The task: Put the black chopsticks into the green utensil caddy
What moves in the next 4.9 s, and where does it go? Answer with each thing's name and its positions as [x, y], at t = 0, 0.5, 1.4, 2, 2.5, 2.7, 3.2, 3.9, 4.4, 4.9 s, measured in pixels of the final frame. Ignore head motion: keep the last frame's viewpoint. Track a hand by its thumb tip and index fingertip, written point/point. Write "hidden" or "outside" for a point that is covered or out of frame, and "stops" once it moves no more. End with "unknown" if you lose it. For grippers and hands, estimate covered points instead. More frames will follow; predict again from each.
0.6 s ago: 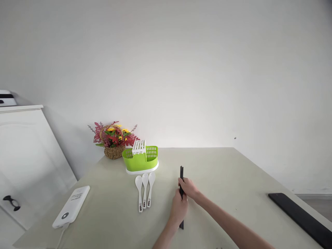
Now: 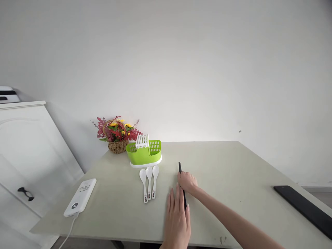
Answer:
three white spoons: [149, 182] [149, 182] [149, 182] [156, 178] [174, 179] [196, 181] [205, 179] [204, 193] [200, 192] [202, 194]
left hand: [184, 207]/[183, 189] [182, 211]/[182, 193] [160, 199]/[156, 190] [152, 190]/[153, 183] [171, 188]/[173, 179] [194, 192]/[195, 180] [207, 195]/[207, 179] [200, 207]/[194, 187] [196, 208]/[192, 191] [164, 167]/[161, 157]

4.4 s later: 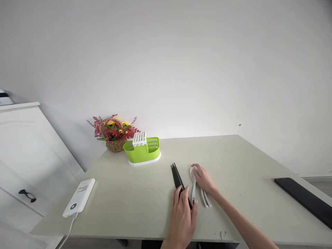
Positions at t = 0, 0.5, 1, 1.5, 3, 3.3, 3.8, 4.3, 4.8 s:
green utensil caddy: [142, 150] [142, 150] [148, 147] [178, 141] [191, 146] stops
left hand: [194, 204]/[190, 187] [161, 165]/[158, 155] [151, 138]/[150, 132] [187, 131]/[183, 128] [162, 161]/[161, 156] [161, 161]/[162, 156] [162, 163]/[163, 158] stops
right hand: [194, 170]/[191, 167] [195, 170]/[192, 168] [213, 168]/[209, 166] [215, 166]/[211, 166] [214, 167]/[213, 168] [214, 168]/[213, 169] [213, 169]/[213, 168] [196, 175]/[196, 172] [183, 180]/[181, 175]

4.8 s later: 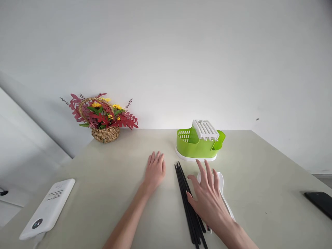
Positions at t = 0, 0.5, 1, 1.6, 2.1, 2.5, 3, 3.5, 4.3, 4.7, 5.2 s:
pair of black chopsticks: hidden [190, 199] [196, 205] [194, 171] [202, 167] [202, 170] [201, 169] [206, 108] [188, 126] stops
left hand: [163, 162]/[164, 155] [164, 163]/[165, 156] [164, 164]/[166, 156] [164, 163]/[166, 156] [188, 172]/[190, 170] [200, 186]/[201, 184] [199, 186]/[199, 182] [189, 171]/[191, 175] [177, 160]/[180, 174] [163, 153]/[164, 165] [161, 157]/[154, 168]
right hand: [193, 190]/[190, 182] [191, 188]/[192, 189] [193, 189]/[189, 191] [194, 169]/[193, 173] [199, 174]/[198, 174] [200, 178]/[200, 182] [207, 161]/[208, 165] [214, 89]/[213, 94] [187, 113]/[189, 117] [192, 114]/[197, 103] [186, 193]/[189, 194]

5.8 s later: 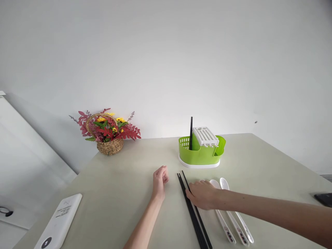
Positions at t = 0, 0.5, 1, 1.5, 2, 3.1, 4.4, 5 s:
bundle of black chopsticks: [193, 210] [194, 210] [183, 205] [180, 213] stops
pair of black chopsticks: hidden hidden hidden [181, 197] [183, 197] [177, 162] [180, 153] [194, 118]
left hand: [167, 167]/[160, 177] [168, 168]/[162, 178] [169, 168]/[162, 177] [167, 168]/[162, 178] [167, 168]/[162, 178] [179, 171]/[187, 182] [179, 171]/[185, 179] [171, 166]/[179, 176]
right hand: [190, 192]/[195, 199] [189, 195]/[194, 200] [177, 185]/[183, 195] [176, 186]/[180, 189] [172, 184]/[178, 187] [176, 152]/[178, 157] [176, 141]/[180, 149] [197, 93]/[199, 104]

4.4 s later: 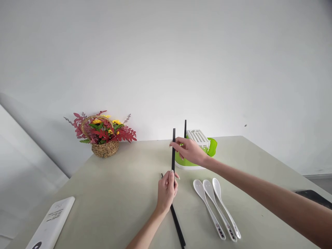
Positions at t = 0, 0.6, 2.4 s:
bundle of black chopsticks: [174, 214] [174, 214] [178, 203]
pair of black chopsticks: [174, 155] [186, 121] [183, 136]
left hand: [173, 172]/[178, 180] [165, 168]/[173, 177] [144, 162]/[153, 169]
right hand: [170, 143]/[174, 151] [189, 99]/[192, 109] [168, 191]/[169, 193]

